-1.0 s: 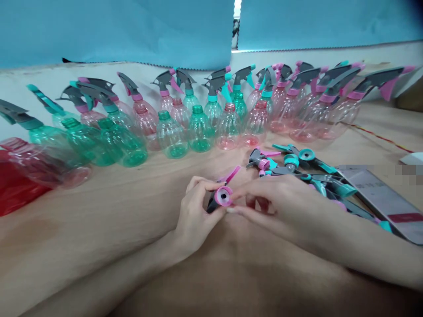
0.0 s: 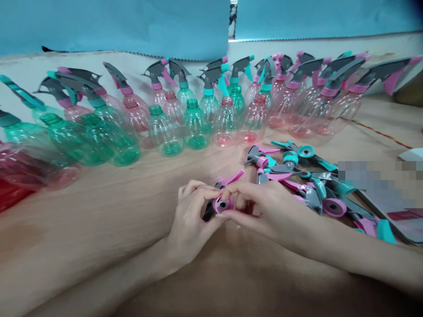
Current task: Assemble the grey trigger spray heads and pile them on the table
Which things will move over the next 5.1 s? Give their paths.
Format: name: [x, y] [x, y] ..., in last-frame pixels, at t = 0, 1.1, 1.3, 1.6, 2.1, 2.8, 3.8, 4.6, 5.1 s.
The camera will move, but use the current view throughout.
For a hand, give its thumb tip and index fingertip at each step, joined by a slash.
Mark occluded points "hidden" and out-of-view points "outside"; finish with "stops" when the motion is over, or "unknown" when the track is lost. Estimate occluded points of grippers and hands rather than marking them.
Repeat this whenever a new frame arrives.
grey and pink spray head: [218, 204] [220, 203] [219, 203] [221, 204] [221, 205] [222, 209] [219, 206] [267, 251] [306, 161]
left hand: [232, 209]/[223, 201] [235, 211]/[224, 200] [235, 211]/[224, 198] [240, 215]/[226, 199] [238, 214]/[228, 200] [233, 211]/[228, 208] [232, 209]/[226, 205] [286, 266]/[271, 225] [260, 236]/[258, 212]
right hand: [225, 214]/[228, 209] [231, 209]/[234, 211] [231, 211]/[230, 214] [237, 202]/[236, 203] [237, 205]/[223, 187] [236, 209]/[218, 175] [236, 205]/[231, 201] [264, 276]/[270, 247] [320, 161]/[309, 153]

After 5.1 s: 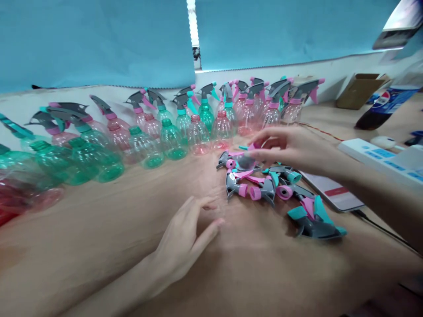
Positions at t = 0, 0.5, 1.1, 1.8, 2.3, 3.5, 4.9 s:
grey and teal spray head: hidden hidden [276, 166] [281, 168] [233, 182] [229, 209] [197, 186]
grey and teal spray head: [316, 225] [316, 225] [316, 225] [316, 225] [316, 225] [278, 189] hidden
left hand: [218, 222]/[217, 204] [233, 221]/[240, 225] [255, 203]/[263, 206] [240, 201]/[247, 202] [232, 210]/[224, 187] [228, 213]/[236, 202] [204, 190]/[199, 180]
right hand: [249, 158]/[249, 154] [292, 183]/[281, 177] [287, 171]/[267, 165] [283, 169]/[282, 165] [231, 168]/[228, 159] [268, 200]/[269, 167] [204, 185]/[200, 177]

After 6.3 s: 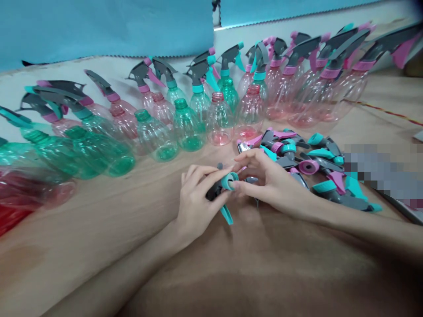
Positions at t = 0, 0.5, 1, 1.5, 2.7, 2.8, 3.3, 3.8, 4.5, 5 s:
grey and teal spray head: [222, 188] [218, 190] [218, 190] [218, 191] [219, 194] [220, 194] [225, 200] [222, 195] stops
left hand: [228, 186]/[231, 172] [231, 189]/[229, 178] [231, 191]/[232, 180] [229, 190]/[231, 181] [230, 194]/[231, 185] [231, 194]/[232, 186] [234, 199]/[235, 195] [230, 194]/[233, 186] [229, 192]/[234, 180] [233, 196]/[235, 183]
right hand: [235, 186]/[237, 167] [243, 193]/[229, 187] [244, 190]/[234, 187] [241, 196]/[231, 186] [241, 201]/[229, 188] [242, 200]/[231, 191] [251, 201]/[238, 198] [245, 197]/[229, 194] [241, 202]/[237, 201] [245, 195]/[241, 193]

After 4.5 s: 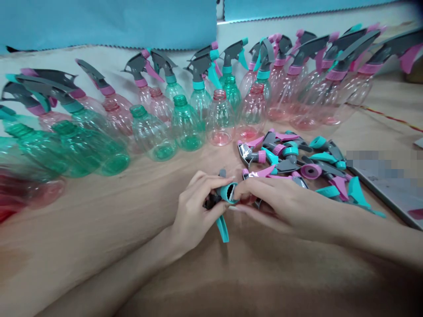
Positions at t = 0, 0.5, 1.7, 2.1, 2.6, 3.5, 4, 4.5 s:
grey and teal spray head: [221, 197] [222, 198] [222, 199] [223, 196] [225, 198] [224, 199] [125, 209] [121, 209]
grey and pink spray head: [250, 175] [250, 175] [250, 175] [250, 175] [250, 175] [250, 175] [250, 175] [253, 185]
left hand: [230, 197]/[235, 184] [234, 201]/[237, 187] [233, 200]/[237, 190] [235, 201]/[236, 185] [236, 207]/[238, 186] [231, 204]/[231, 191] [148, 199]/[140, 181] [246, 217]/[246, 209]
right hand: [242, 209]/[239, 207] [247, 200]/[242, 198] [243, 201]/[238, 194] [246, 197]/[238, 190] [250, 197]/[240, 198] [244, 198]/[239, 194] [271, 182]/[273, 179] [293, 213]/[300, 202]

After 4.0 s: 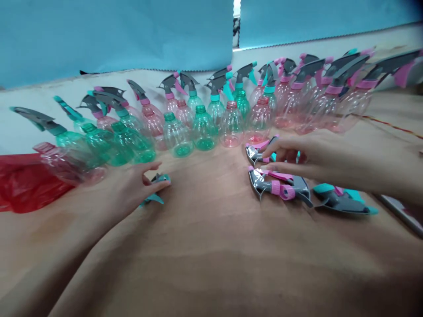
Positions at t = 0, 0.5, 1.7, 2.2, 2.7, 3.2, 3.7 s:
grey and pink spray head: [262, 183] [260, 182] [234, 202] [235, 204] [236, 201] [233, 201] [231, 200]
left hand: [172, 180]/[166, 168] [249, 199]/[250, 194] [249, 205]/[238, 189] [250, 209]/[240, 192] [242, 200]/[239, 190] [247, 202]/[235, 189] [249, 202]/[236, 186]
right hand: [269, 169]/[272, 168] [290, 200]/[296, 190] unknown

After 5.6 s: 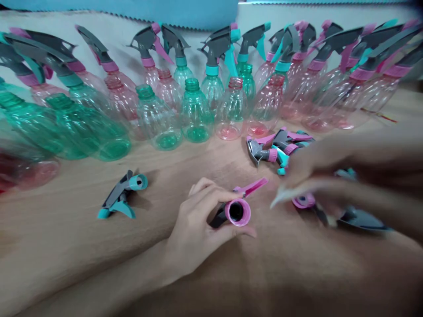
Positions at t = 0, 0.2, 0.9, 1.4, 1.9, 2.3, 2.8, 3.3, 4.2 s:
grey and pink spray head: [231, 211] [230, 209] [229, 207] [230, 212] [231, 215] [230, 215] [232, 215] [233, 213] [157, 192]
left hand: [259, 233]/[244, 210] [258, 234]/[243, 204] [255, 230]/[239, 202] [261, 233]/[244, 204] [252, 226]/[241, 209] [249, 220]/[240, 215] [253, 224]/[242, 210] [257, 238]/[247, 210] [255, 277]/[261, 263]

